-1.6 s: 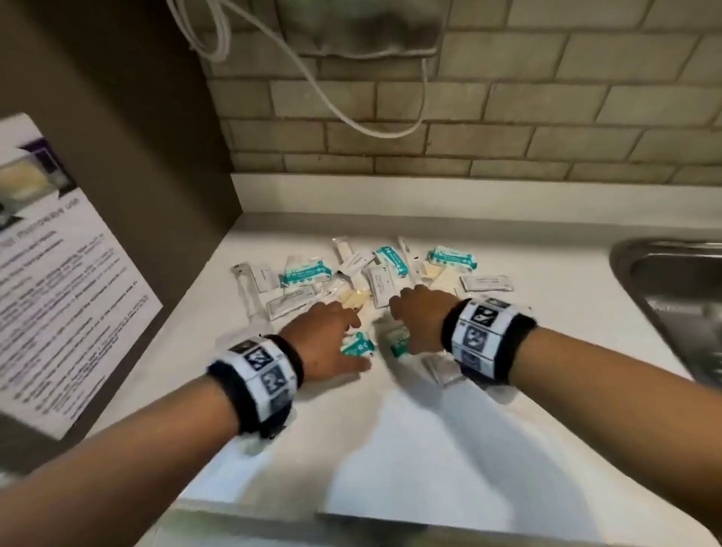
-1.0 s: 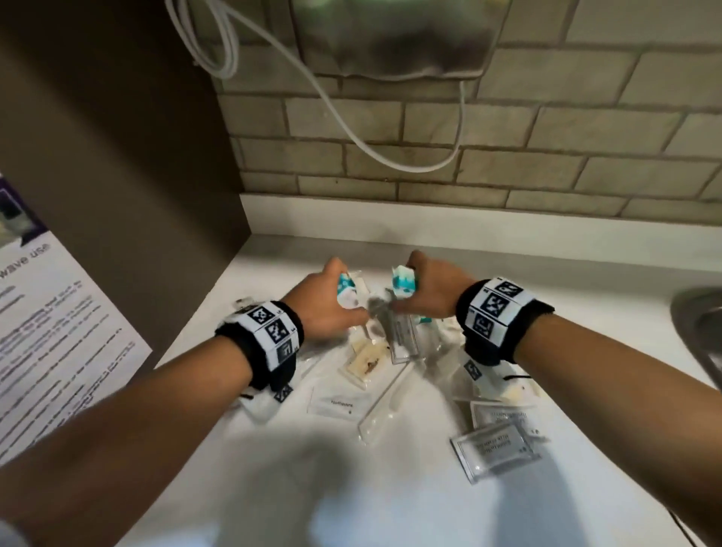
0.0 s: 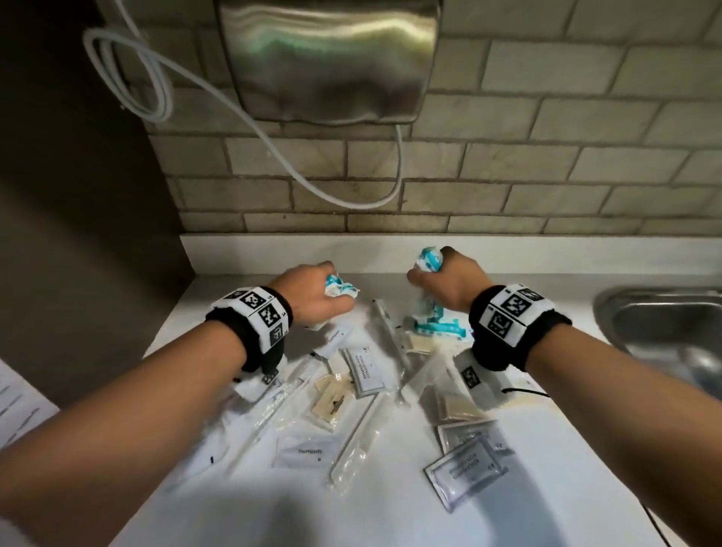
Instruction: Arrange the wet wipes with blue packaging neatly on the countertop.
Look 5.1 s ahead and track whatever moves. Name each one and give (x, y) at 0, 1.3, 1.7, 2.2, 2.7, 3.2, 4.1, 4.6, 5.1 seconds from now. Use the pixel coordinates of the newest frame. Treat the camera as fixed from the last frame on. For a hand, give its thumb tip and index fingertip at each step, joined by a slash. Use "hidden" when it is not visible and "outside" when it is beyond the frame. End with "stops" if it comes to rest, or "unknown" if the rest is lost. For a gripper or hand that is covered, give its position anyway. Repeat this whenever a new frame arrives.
blue wet wipe pack: (341, 288) (434, 311) (425, 303) (475, 305) (534, 308) (606, 311) (617, 337) (604, 323) (626, 347)
blue wet wipe pack: (429, 261) (503, 308) (512, 313) (600, 355) (609, 360) (613, 388) (594, 393) stops
blue wet wipe pack: hidden hidden hidden hidden hidden (580, 334) (592, 298) (575, 296) (561, 305)
blue wet wipe pack: (433, 309) (539, 350) (550, 360) (629, 404) (639, 404) outside stops
blue wet wipe pack: (440, 328) (452, 323) (443, 307) (573, 339) (587, 358) (618, 363) stops
left hand: (353, 302)/(333, 289) (434, 337)/(431, 317) (425, 326)/(428, 303) (556, 353)/(548, 325) (578, 372)/(564, 337) (597, 325)/(589, 315) (618, 309)/(592, 319) (569, 320)/(561, 279) (567, 318)/(553, 291)
right hand: (407, 271)/(431, 268) (499, 322)/(514, 320) (509, 328)/(521, 322) (594, 370)/(607, 389) (608, 375)/(622, 382) (656, 422)/(625, 384) (627, 336)/(616, 316) (609, 308)/(609, 309) (631, 318)/(631, 331)

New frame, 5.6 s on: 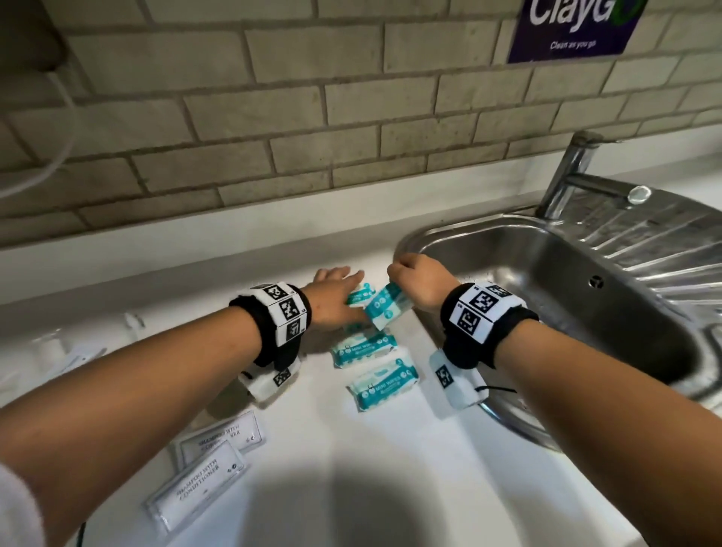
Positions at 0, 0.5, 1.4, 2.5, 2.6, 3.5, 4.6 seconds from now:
blue wet wipe pack: (386, 305) (398, 342) (352, 362) stops
blue wet wipe pack: (363, 347) (368, 329) (331, 314) (331, 314) (331, 314) (340, 318) (342, 317)
blue wet wipe pack: (361, 294) (358, 292) (321, 275) (325, 277) stops
blue wet wipe pack: (384, 383) (363, 369) (346, 337) stops
blue wet wipe pack: (365, 312) (371, 310) (329, 295) stops
left hand: (372, 315)/(360, 267) (379, 365)/(356, 292) (300, 284)/(288, 271) (317, 289)/(307, 280) (317, 290)/(307, 281) (317, 316)/(309, 307) (320, 295)/(309, 277)
right hand: (391, 266)/(394, 283) (394, 298)/(404, 317) (348, 289)/(365, 292) (348, 290)/(359, 286) (347, 290)/(360, 288) (350, 308)/(362, 295) (346, 298)/(348, 281)

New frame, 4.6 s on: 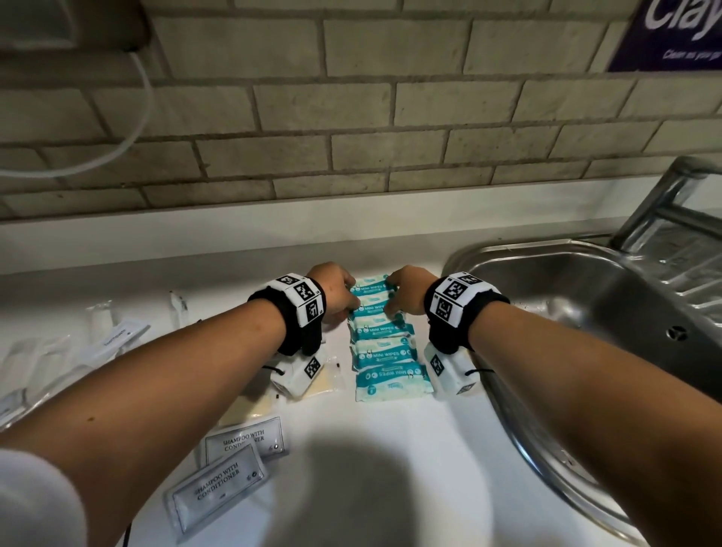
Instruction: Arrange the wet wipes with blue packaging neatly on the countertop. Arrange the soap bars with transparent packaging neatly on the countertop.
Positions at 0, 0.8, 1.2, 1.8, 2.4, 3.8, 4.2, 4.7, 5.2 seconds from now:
blue wet wipe pack: (380, 329) (370, 343) (367, 343) (381, 330) (381, 330) hidden (380, 319) stops
soap bar in clear wrapper: (247, 408) (247, 408) (247, 408) (247, 408) (247, 408) (247, 408) (254, 404) (166, 339) (90, 365)
soap bar in clear wrapper: (322, 380) (322, 380) (322, 380) (322, 380) (322, 380) (322, 380) (294, 384) (255, 374) (217, 341)
left hand: (362, 304)/(352, 283) (378, 324)/(378, 302) (378, 329)/(376, 305) (355, 307)/(349, 287) (362, 313)/(359, 307) (339, 296)/(356, 281) (240, 420)/(252, 391) (154, 351)/(153, 348) (60, 369)/(74, 348)
right hand: (388, 311)/(392, 292) (403, 403)/(381, 343) (404, 400)/(377, 335) (400, 309)/(401, 284) (387, 317)/(395, 300) (355, 384)/(355, 345) (301, 381)/(301, 368) (279, 370)/(275, 354) (243, 361)/(233, 346)

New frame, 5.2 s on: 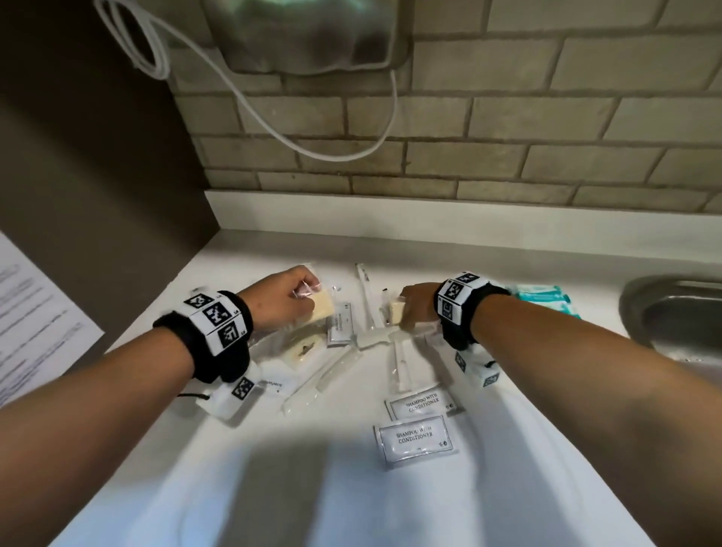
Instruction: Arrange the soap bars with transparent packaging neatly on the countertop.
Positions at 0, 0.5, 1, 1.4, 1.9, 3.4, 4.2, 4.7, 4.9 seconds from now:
soap bar in clear wrapper: (318, 306) (282, 315) (267, 311) (255, 308) (245, 314) (340, 351) (374, 333) (369, 358) (403, 386)
soap bar in clear wrapper: (396, 311) (357, 304) (334, 304) (315, 317) (318, 325) hidden hidden hidden hidden
white shampoo and conditioner sachet: (415, 440) (415, 440) (415, 440) (415, 440) (415, 440) (415, 440) (377, 424) (366, 394) (366, 394)
white shampoo and conditioner sachet: (421, 404) (421, 404) (421, 404) (421, 404) (421, 404) (421, 404) (386, 396) hidden hidden
left hand: (311, 302)/(320, 289) (275, 313)/(271, 307) (299, 356)/(292, 338) (240, 299)/(247, 295) (228, 299)/(241, 295) (357, 326)/(360, 326) (374, 331)/(378, 307) (364, 362)/(368, 330) (400, 409)/(402, 370)
right hand: (416, 334)/(408, 319) (368, 317)/(371, 300) (333, 321)/(339, 313) (294, 342)/(313, 325) (310, 357)/(315, 329) (338, 361)/(352, 337) (391, 440)/(400, 384) (372, 397)/(390, 328) (398, 423)/(403, 377)

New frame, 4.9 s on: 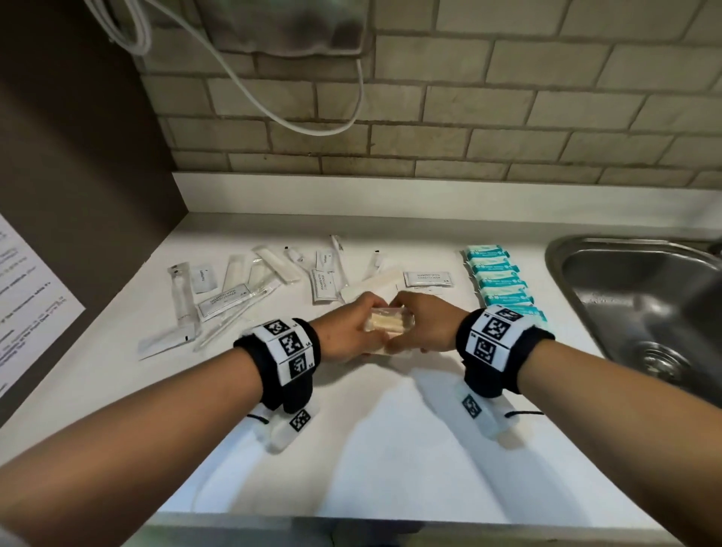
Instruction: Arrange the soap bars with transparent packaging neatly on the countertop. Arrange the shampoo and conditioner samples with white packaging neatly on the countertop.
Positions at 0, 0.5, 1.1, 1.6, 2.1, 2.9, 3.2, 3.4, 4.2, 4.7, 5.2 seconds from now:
soap bar in clear wrapper: (388, 321) (402, 355) (405, 357) (411, 338) (439, 237) (436, 253) stops
white shampoo and conditioner sachet: (356, 335) (356, 335) (356, 335) (356, 335) (356, 335) (356, 335) (356, 335) (356, 335) (360, 329) (331, 257) (287, 237)
white shampoo and conditioner sachet: hidden hidden hidden hidden (368, 317) (368, 317) (368, 317) (368, 317) (375, 318) (343, 281) hidden
white shampoo and conditioner sachet: (428, 279) (428, 279) (428, 279) (428, 279) (428, 279) (428, 279) (428, 279) (428, 279) (408, 298) (387, 292) (332, 287)
left hand: (389, 336)/(386, 309) (397, 376)/(392, 349) (389, 377)/(389, 355) (397, 340)/(401, 300) (432, 239)/(424, 220) (426, 254)/(415, 244) (429, 248)/(407, 234) (422, 238)/(408, 223) (362, 349)/(352, 322) (342, 269)/(334, 260) (279, 239)/(275, 225)
right hand: (387, 348)/(387, 315) (401, 373)/(406, 353) (404, 380)/(407, 354) (421, 349)/(421, 325) (453, 247)/(448, 236) (441, 256)/(449, 255) (438, 256)/(443, 232) (428, 251)/(425, 244) (421, 308)/(426, 296) (399, 306)/(412, 299) (345, 304)/(331, 287)

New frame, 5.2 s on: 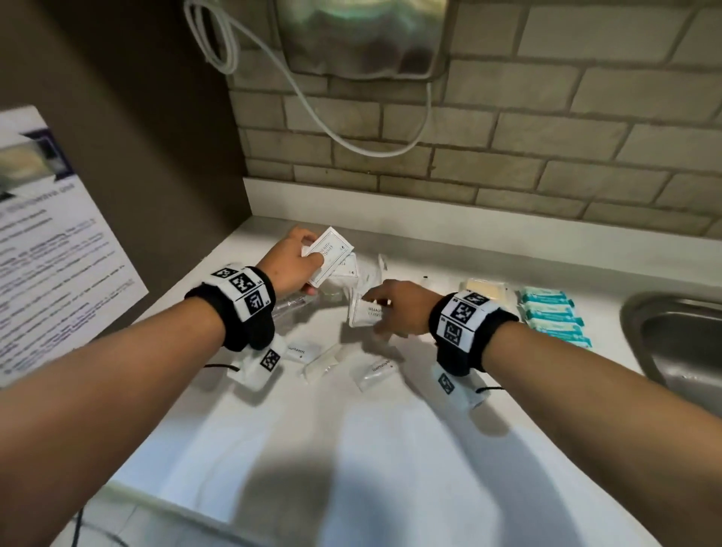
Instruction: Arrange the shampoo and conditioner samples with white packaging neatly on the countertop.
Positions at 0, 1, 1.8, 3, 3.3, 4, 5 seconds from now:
white shampoo and conditioner sachet: (328, 254) (330, 258) (250, 238) (211, 250) (203, 256) (341, 269) (475, 407)
white shampoo and conditioner sachet: (365, 309) (340, 252) hidden hidden hidden hidden hidden
white shampoo and conditioner sachet: (362, 303) (362, 303) (339, 296) hidden hidden hidden hidden
white shampoo and conditioner sachet: (264, 305) (264, 305) (264, 305) (259, 313) (247, 309) (357, 296) hidden
left hand: (320, 254)/(319, 240) (320, 231)/(338, 246) (238, 229)/(241, 223) (195, 243)/(199, 234) (188, 248)/(191, 240) (349, 272)/(351, 263) (457, 425)/(471, 396)
right hand: (375, 330)/(364, 310) (338, 259)/(347, 245) (342, 300)/(338, 297) (268, 312)/(259, 303) (256, 306)/(246, 296) (343, 289)/(352, 266) (478, 425)/(480, 399)

